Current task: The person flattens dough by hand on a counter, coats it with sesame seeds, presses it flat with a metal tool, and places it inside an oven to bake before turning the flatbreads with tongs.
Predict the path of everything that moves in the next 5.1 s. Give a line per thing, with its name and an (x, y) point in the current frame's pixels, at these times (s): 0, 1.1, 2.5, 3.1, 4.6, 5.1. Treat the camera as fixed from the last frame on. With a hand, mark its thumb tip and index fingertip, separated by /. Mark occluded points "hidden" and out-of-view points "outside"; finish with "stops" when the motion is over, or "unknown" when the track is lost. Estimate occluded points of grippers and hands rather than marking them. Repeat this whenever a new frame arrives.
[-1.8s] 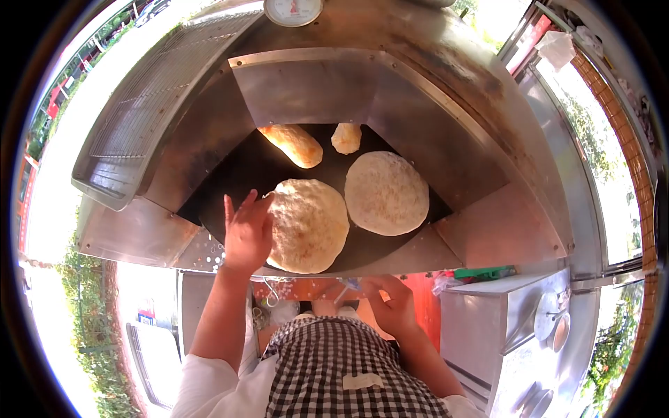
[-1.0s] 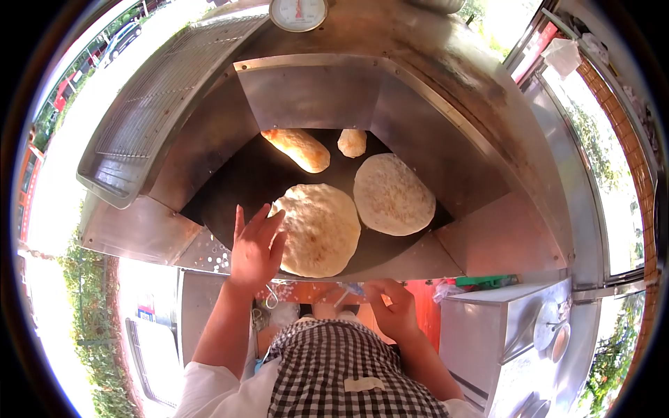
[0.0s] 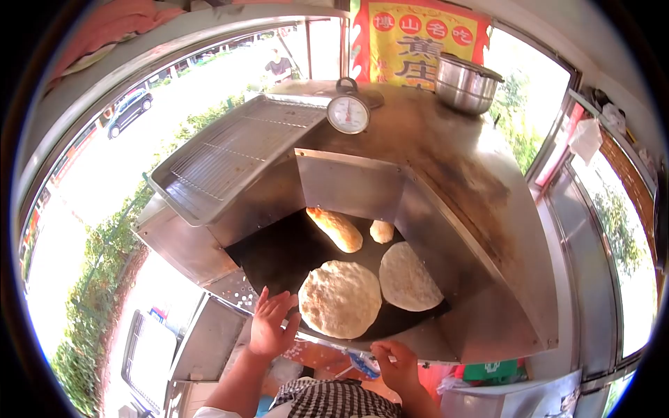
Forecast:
left hand: (295, 316)/(294, 299) (241, 353)/(238, 339) outside outside (271, 387)/(268, 382) (281, 413)/(281, 414)
right hand: (376, 349)/(376, 347) (314, 395)/(318, 391) (376, 416)/(380, 412) outside/(385, 414) outside outside/(509, 416)

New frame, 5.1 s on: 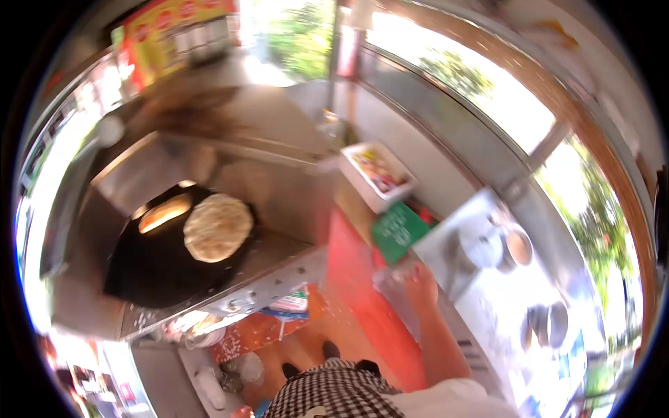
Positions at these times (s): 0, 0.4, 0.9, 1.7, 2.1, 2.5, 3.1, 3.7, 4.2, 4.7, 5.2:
metal tongs: hidden (464, 272) (464, 278) (277, 291) (178, 289) (156, 262) (213, 298) (193, 280) (197, 283) (207, 281) (226, 295)
long golden bread roll: (165, 213) (165, 213) (165, 213) (165, 213) (165, 213) (176, 207) (185, 243) (193, 227) (202, 225) (204, 229) (201, 238)
left hand: (248, 400)/(249, 401) (251, 384)/(253, 385) (249, 375)/(247, 376) (253, 398)/(251, 397) outside outside (240, 416)/(244, 417) outside (252, 416)/(256, 417) outside outside
right hand: (409, 275)/(415, 266) (446, 289)/(473, 285) (447, 300)/(458, 304) (312, 348)/(314, 334) (197, 309)/(199, 317) (164, 277)/(167, 284) (241, 328)/(240, 333) (215, 285)/(200, 298) (224, 291)/(209, 304) (230, 292)/(218, 304) (260, 322)/(260, 326)

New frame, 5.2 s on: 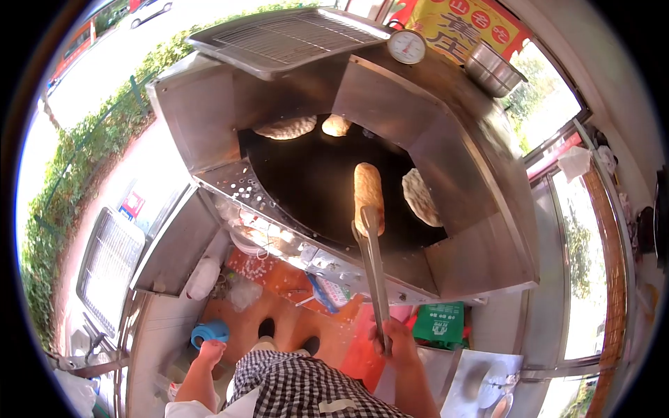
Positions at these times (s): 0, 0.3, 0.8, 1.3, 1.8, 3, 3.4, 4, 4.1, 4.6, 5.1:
metal tongs: (373, 274) (385, 286) (389, 246) (389, 253) (394, 253) (370, 211) (368, 201) (359, 182) (353, 188) (348, 191) (333, 215)
long golden bread roll: (368, 198) (372, 200) (374, 199) (374, 209) (379, 206) (382, 174) (383, 168) (372, 153) (371, 154) (371, 149) (378, 151)
left hand: (224, 346)/(224, 350) (229, 340)/(229, 343) (233, 343)/(232, 344) (239, 357)/(239, 361) (244, 358)/(245, 363) (204, 335)/(204, 336) (203, 332)/(205, 334) (201, 330)/(203, 332) (202, 327)/(203, 329) (200, 317)/(201, 319) (201, 321)/(202, 322)
right hand: (385, 322)/(372, 320) (392, 333)/(378, 329) (390, 274)/(378, 276) (391, 287)/(380, 284) (398, 282)/(386, 283) (371, 223)/(361, 224) (369, 209)/(359, 210) (357, 188)/(346, 191) (349, 200)/(340, 203) (341, 206)/(332, 208) (330, 243)/(319, 244)

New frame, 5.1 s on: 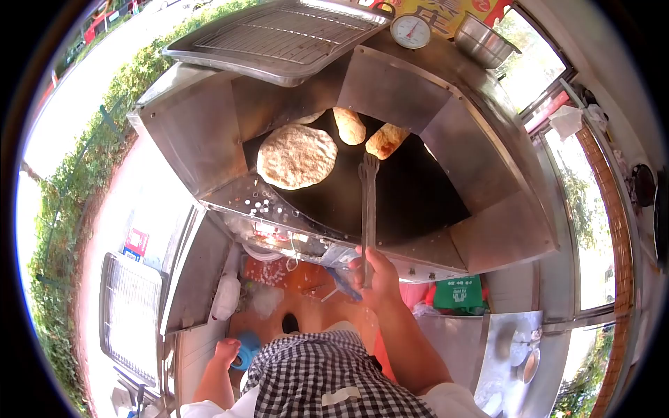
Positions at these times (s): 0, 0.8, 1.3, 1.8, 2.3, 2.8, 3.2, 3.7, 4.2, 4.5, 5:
metal tongs: (368, 217) (382, 219) (370, 216) (359, 257) (341, 251) (328, 250) (330, 255) (375, 254) (410, 220) (407, 213) (411, 205)
round sesame flatbread: (297, 157) (297, 157) (309, 165) (314, 189) (324, 177) (321, 177) (325, 180) (338, 188) stops
left hand: (238, 344)/(239, 344) (248, 340)/(251, 343) (255, 338)/(256, 340) (252, 349)/(252, 353) (241, 343)/(243, 346) (233, 346)/(235, 346) (235, 341)/(235, 341) (239, 343)/(239, 344) (245, 347)/(245, 351) (253, 350)/(254, 352) (261, 351)/(261, 351)
right hand: (371, 247)/(358, 248) (401, 257)/(387, 262) (393, 242)/(381, 249) (391, 291)/(377, 295) (359, 292)/(345, 293) (343, 291)/(331, 291) (344, 297)/(332, 298) (396, 298)/(380, 296) (423, 253)/(410, 255) (423, 242)/(410, 248) (429, 239)/(415, 245)

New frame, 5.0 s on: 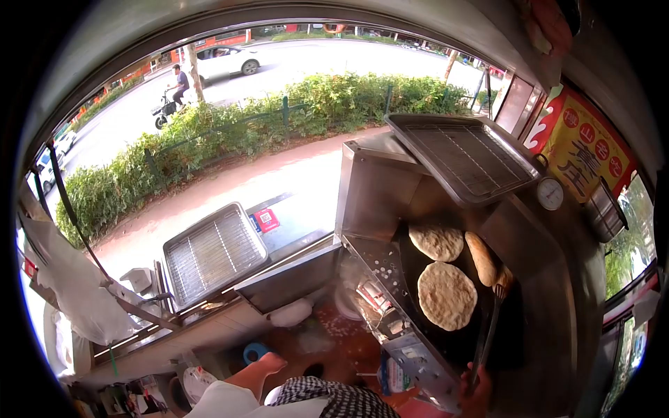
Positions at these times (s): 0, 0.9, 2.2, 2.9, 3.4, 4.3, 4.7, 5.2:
metal tongs: (487, 332) (491, 327) (492, 329) (469, 326) (449, 312) (472, 286) (472, 313) (478, 318)
long pale golden bread roll: (481, 258) (481, 258) (485, 265) (456, 259) (459, 263) (484, 271) (485, 271) (494, 271)
right hand: (483, 364)/(471, 364) (490, 349)/(479, 350) (490, 352)/(478, 351) (465, 355)/(451, 353) (453, 345)/(436, 345) (469, 304)/(456, 305) (468, 334)/(455, 333) (473, 338)/(460, 337)

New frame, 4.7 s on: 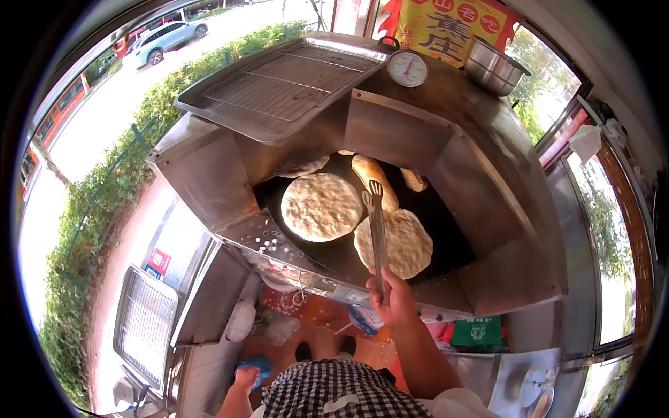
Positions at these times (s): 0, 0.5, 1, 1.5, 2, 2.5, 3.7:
metal tongs: (377, 240) (387, 242) (397, 254) (402, 275) (397, 298) (399, 297) (367, 282)
round sesame flatbread: (321, 207) (321, 207) (321, 207) (321, 207) (321, 207) (321, 207) (382, 251)
right hand: (386, 266)/(372, 270) (394, 267)/(380, 270) (407, 289)/(392, 289) (416, 312)/(402, 313) (418, 340)/(408, 344) (422, 337)/(411, 340) (369, 317)/(357, 313)

